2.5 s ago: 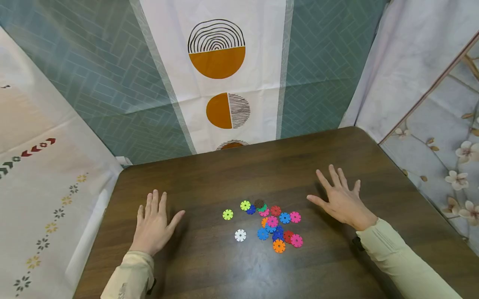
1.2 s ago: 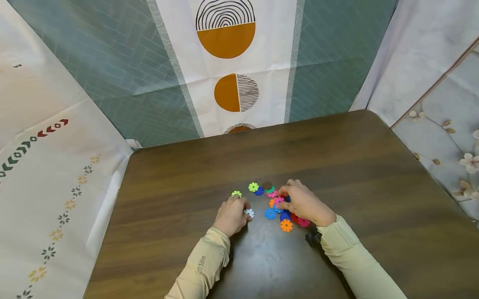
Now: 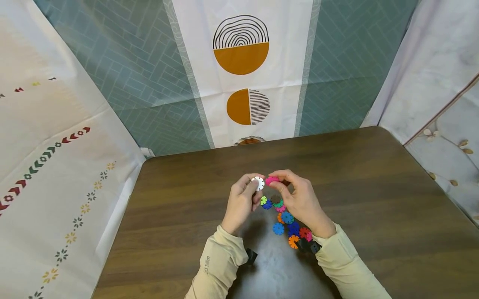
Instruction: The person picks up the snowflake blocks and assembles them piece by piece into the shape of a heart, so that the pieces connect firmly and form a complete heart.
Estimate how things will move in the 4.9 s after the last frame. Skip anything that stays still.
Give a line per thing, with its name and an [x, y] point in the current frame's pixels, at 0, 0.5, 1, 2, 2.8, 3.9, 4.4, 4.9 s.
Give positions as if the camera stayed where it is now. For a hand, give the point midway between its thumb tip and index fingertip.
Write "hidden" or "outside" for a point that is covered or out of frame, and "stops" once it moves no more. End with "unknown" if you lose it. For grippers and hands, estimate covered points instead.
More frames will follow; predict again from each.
pink snowflake block: [272, 180] [271, 181] [272, 183] [271, 181] [263, 184] [261, 181] [261, 179] [264, 181]
red snowflake block: [292, 207] [292, 207] [292, 207] [292, 207] [292, 207] [292, 208] [294, 207] [291, 187]
right hand: [268, 182] [268, 184] [268, 184] [268, 185] [287, 204] [289, 208] [289, 211] [285, 192]

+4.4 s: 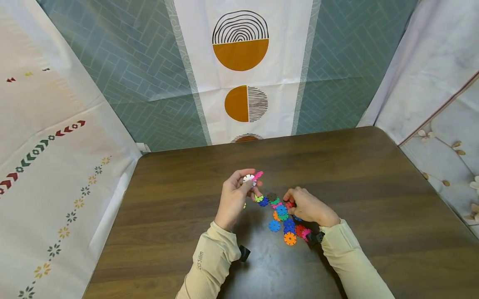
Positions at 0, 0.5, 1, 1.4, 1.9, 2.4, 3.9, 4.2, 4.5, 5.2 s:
white snowflake block: [249, 180] [251, 182] [251, 182] [254, 183] [255, 184] [254, 183] [254, 179] [257, 181] [255, 179] [259, 184]
red snowflake block: [290, 204] [288, 184] [278, 177] [276, 178] [277, 177] [275, 177] [273, 178] [272, 180] [269, 183] [271, 183]
right hand: [285, 208] [282, 189] [273, 177] [271, 177] [271, 176] [271, 175] [270, 178] [268, 183] stops

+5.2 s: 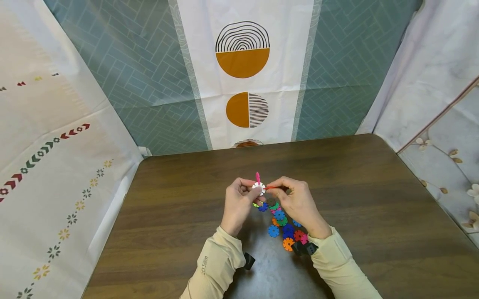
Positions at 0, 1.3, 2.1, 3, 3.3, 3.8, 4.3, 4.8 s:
white snowflake block: [259, 189] [266, 198] [260, 196] [250, 195] [255, 196] stops
pink snowflake block: [258, 177] [256, 188] [247, 189] [244, 194] [248, 195] stops
red snowflake block: [270, 188] [269, 188] [262, 184] [255, 189] [261, 190] [264, 189] stops
light blue snowflake block: [296, 223] [296, 223] [299, 222] [288, 198] [284, 179] [273, 183] [271, 185] [268, 185]
left hand: [257, 186] [265, 184] [259, 186] [258, 186] [263, 188] [266, 191] stops
right hand: [265, 190] [269, 188] [294, 212] [286, 198] [278, 180] [270, 180] [268, 181] [265, 182]

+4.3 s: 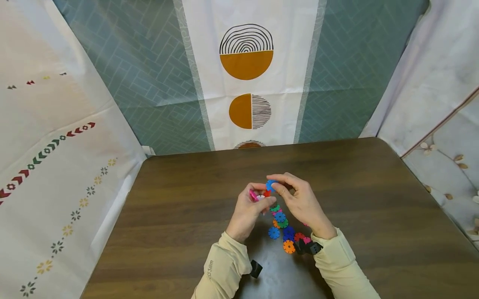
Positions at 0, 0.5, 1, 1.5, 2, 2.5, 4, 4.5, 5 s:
white snowflake block: [260, 197] [258, 198] [258, 197] [255, 201] [254, 204] [255, 205] [258, 209] stops
pink snowflake block: [254, 196] [250, 196] [250, 195] [248, 197] [247, 200] [247, 201] [251, 206] stops
red snowflake block: [267, 194] [265, 194] [265, 194] [259, 194] [259, 196] [259, 197] [259, 200] stops
light blue snowflake block: [272, 186] [269, 186] [268, 186] [263, 185] [262, 188] [261, 189] [262, 192] stops
pink snowflake block: [307, 223] [307, 223] [307, 223] [307, 223] [307, 223] [306, 219] [272, 193] stops
left hand: [269, 193] [266, 195] [266, 191] [253, 187] [251, 188] [252, 190] [259, 190] stops
right hand: [268, 183] [266, 184] [265, 184] [287, 199] [297, 216] [299, 218] [269, 198] stops

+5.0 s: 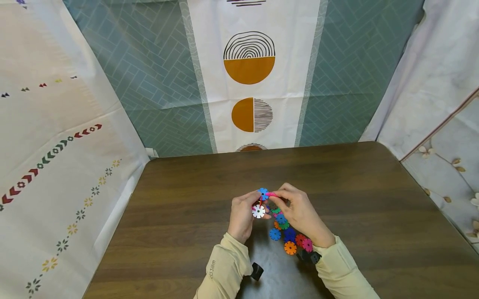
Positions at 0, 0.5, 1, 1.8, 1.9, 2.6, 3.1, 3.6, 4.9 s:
light blue snowflake block: [281, 218] [281, 218] [281, 218] [282, 213] [281, 208] [280, 188] stops
right hand: [268, 200] [270, 197] [272, 208] [275, 214] [275, 209] [272, 189] stops

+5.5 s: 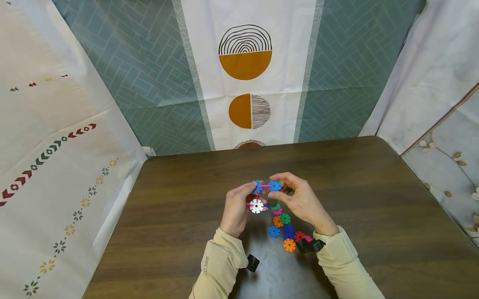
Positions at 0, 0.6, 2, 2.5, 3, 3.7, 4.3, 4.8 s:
white snowflake block: [256, 206] [256, 206] [249, 201] [246, 200] [248, 202] [250, 205] [251, 208] [252, 209]
pink snowflake block: [248, 204] [247, 205] [240, 202] [237, 200] [239, 202] [242, 205] stops
red snowflake block: [257, 196] [256, 197] [248, 191] [245, 191] [247, 192] [249, 195] [251, 198] [252, 199]
light blue snowflake block: [258, 187] [257, 187] [248, 182] [244, 182] [245, 183] [248, 186] [251, 189] [253, 189]
pink snowflake block: [266, 186] [265, 187] [256, 181] [252, 180] [253, 181] [256, 184] [259, 188] [260, 188]
light blue snowflake block: [275, 186] [274, 187] [264, 179] [261, 178] [261, 178] [265, 182] [268, 187] [269, 188]
green snowflake block: [285, 218] [285, 218] [285, 221] [284, 218] [273, 195] [274, 188] [275, 193] [277, 194]
left hand: [258, 183] [258, 184] [248, 179] [244, 177] [246, 180] [249, 183] [253, 185] [254, 187]
right hand: [268, 187] [267, 188] [273, 211] [278, 221] [271, 197] [273, 184] [271, 189] [272, 190]

